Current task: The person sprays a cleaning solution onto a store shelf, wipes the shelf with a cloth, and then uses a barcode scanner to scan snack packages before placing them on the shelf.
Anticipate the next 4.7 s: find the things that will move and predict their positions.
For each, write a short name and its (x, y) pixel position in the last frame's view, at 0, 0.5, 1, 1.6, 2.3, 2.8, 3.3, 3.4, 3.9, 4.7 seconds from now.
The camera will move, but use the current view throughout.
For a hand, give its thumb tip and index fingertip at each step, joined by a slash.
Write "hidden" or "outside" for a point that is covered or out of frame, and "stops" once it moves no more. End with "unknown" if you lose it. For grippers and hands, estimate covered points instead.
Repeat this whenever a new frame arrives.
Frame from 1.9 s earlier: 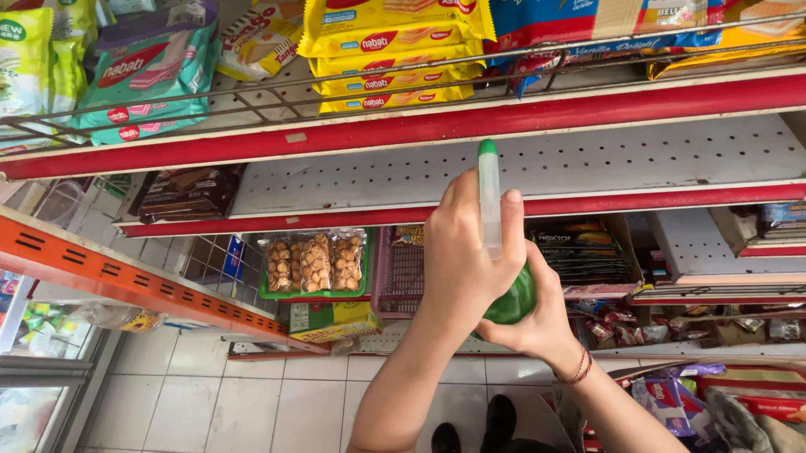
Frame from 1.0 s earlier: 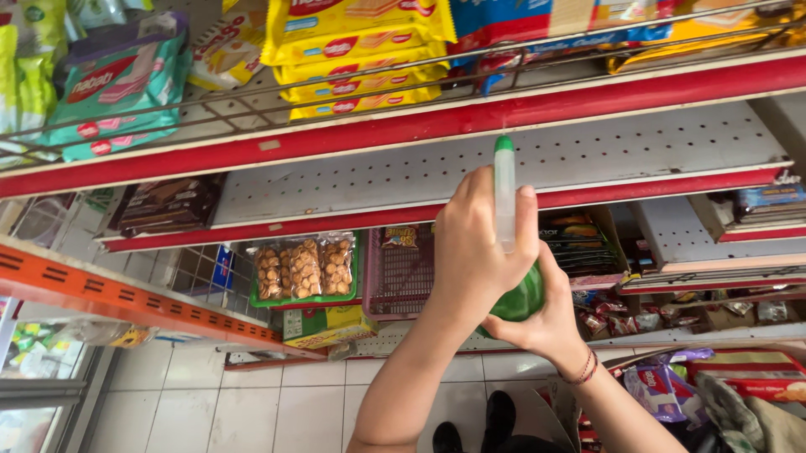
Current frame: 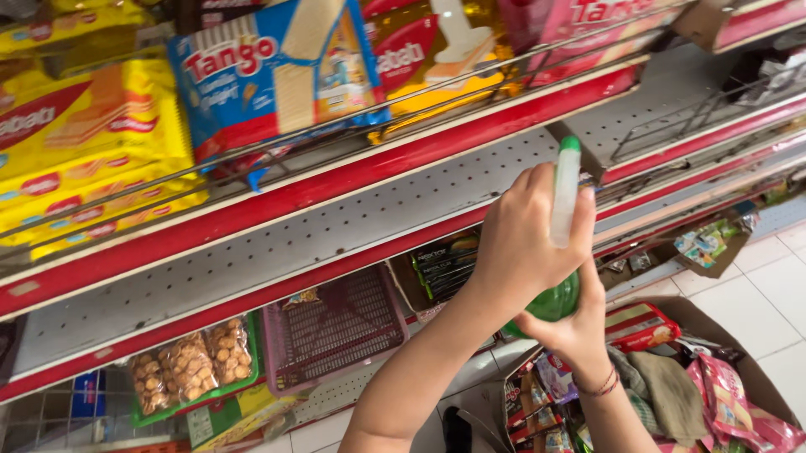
green spray bottle: (558, 258) (330, 326) outside outside outside outside (204, 426) (233, 415) (348, 374) (499, 316)
left hand: (588, 191)/(564, 185) (305, 273)/(295, 259) outside outside outside/(3, 446) (50, 425)/(63, 408) (177, 386)/(180, 363) (213, 373)/(218, 358) (343, 327)/(341, 314) (522, 264)/(511, 267)
right hand: (516, 308)/(555, 233) (331, 385)/(342, 313) outside/(86, 414) outside outside outside/(135, 425) outside/(226, 401) outside/(248, 397) (338, 420)/(360, 356) (470, 353)/(509, 300)

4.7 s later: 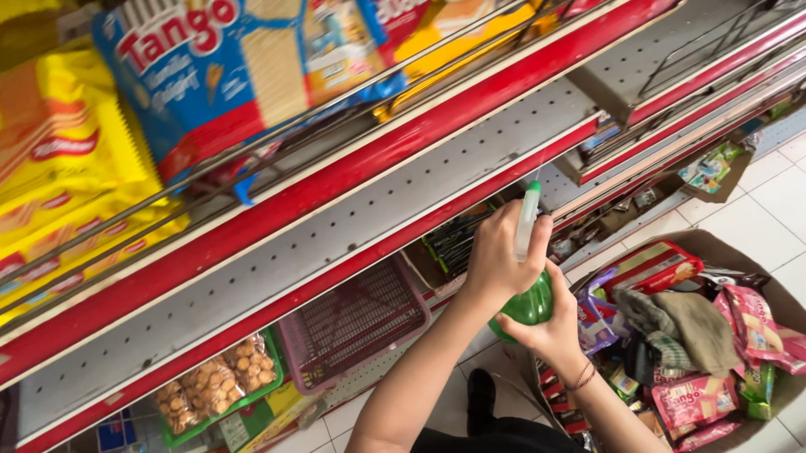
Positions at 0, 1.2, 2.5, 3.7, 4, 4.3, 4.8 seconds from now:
green spray bottle: (526, 274) outside outside outside (246, 387) (462, 376) (584, 337)
right hand: (500, 315)/(533, 256) (602, 139)/outside outside outside outside/(198, 424) outside/(395, 377) (580, 376)/(624, 325)

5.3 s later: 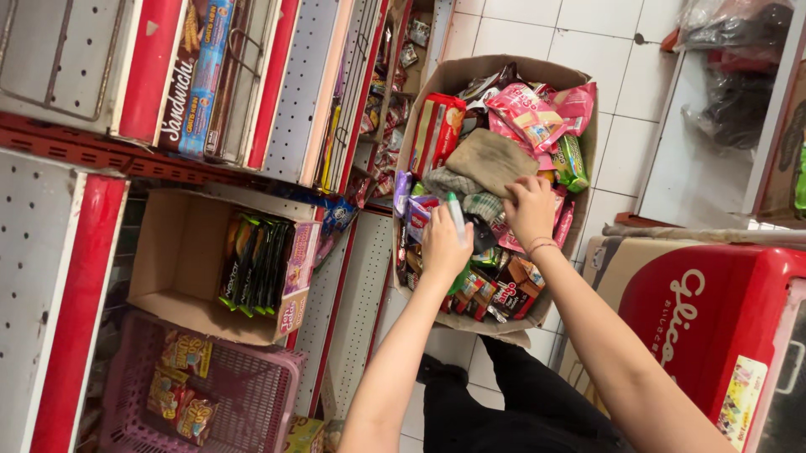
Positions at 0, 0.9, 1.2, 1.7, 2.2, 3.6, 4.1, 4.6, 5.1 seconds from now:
green spray bottle: (458, 245) (428, 281) (418, 293) stops
folded khaki cloth: (491, 161) (298, 421) outside outside outside outside outside outside outside
left hand: (471, 224)/(448, 204) (326, 363)/(331, 316) outside (170, 351)/(119, 332) (146, 378)/(82, 368) outside outside outside outside
right hand: (506, 201)/(509, 188) outside/(395, 436) outside/(245, 433) (183, 432)/(199, 381) (159, 414)/(179, 367) outside outside outside outside

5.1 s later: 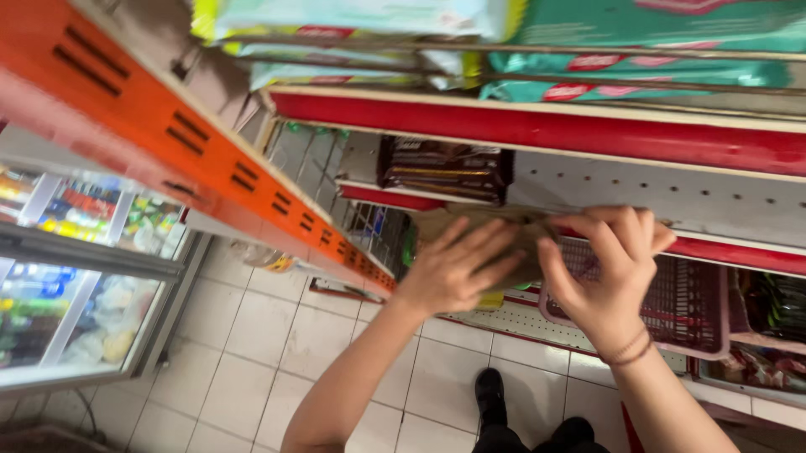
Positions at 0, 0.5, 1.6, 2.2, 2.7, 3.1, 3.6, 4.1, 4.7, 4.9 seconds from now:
folded khaki cloth: (485, 242) (734, 281) outside outside outside (797, 290) (519, 244) (550, 320) (651, 279) (640, 152)
left hand: (485, 268)/(519, 252) (743, 322)/(770, 308) outside outside outside (763, 315)/outside (493, 268)/(544, 249) (515, 311)/(510, 263) (623, 305)/(612, 250) (613, 235)/(680, 175)
right hand: (546, 241)/(558, 224) outside outside outside outside outside (606, 306)/(609, 290) (555, 319)/(566, 294) (769, 338)/(713, 330) outside/(805, 314)

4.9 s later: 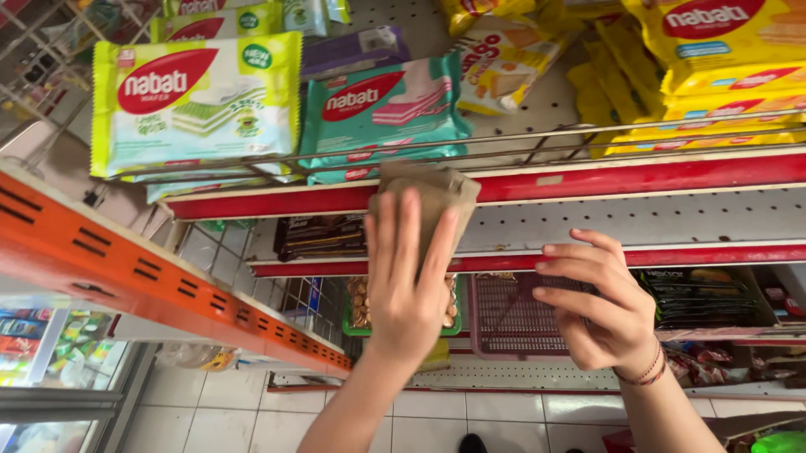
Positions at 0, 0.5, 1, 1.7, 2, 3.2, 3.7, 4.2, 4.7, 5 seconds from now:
folded khaki cloth: (424, 208) (560, 200) outside outside outside outside (420, 215) (285, 233) (241, 233) (336, 220)
left hand: (432, 263)/(444, 219) (581, 247)/(611, 221) outside outside outside outside (433, 253)/(437, 209) (296, 258)/(291, 223) (253, 255)/(236, 223) (356, 237)/(352, 221)
right hand: (570, 306)/(543, 291) (698, 263)/(705, 242) outside outside outside outside (503, 269)/(485, 248) (416, 239)/(394, 204) (430, 232)/(410, 208) (436, 229)/(416, 209)

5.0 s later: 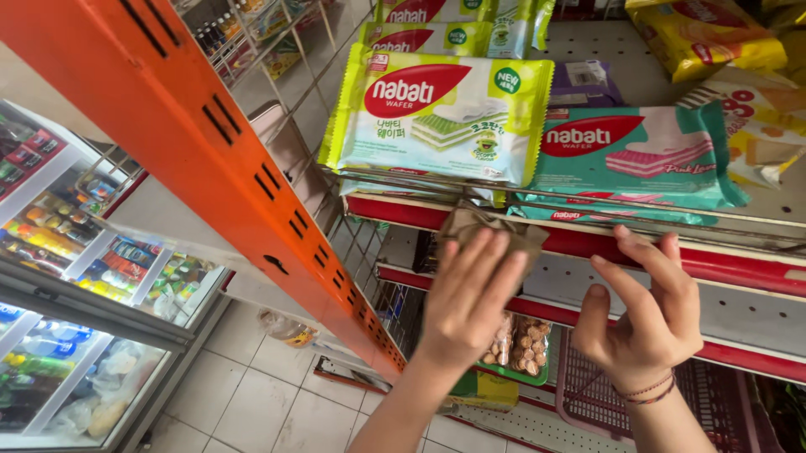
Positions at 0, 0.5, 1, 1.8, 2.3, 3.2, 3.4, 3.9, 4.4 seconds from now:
folded khaki cloth: (491, 242) (550, 253) outside outside outside hidden hidden hidden hidden
left hand: (504, 263)/(513, 248) (552, 281)/(581, 261) outside outside outside unknown
right hand: (611, 283)/(601, 258) (635, 307)/(641, 284) outside outside outside unknown

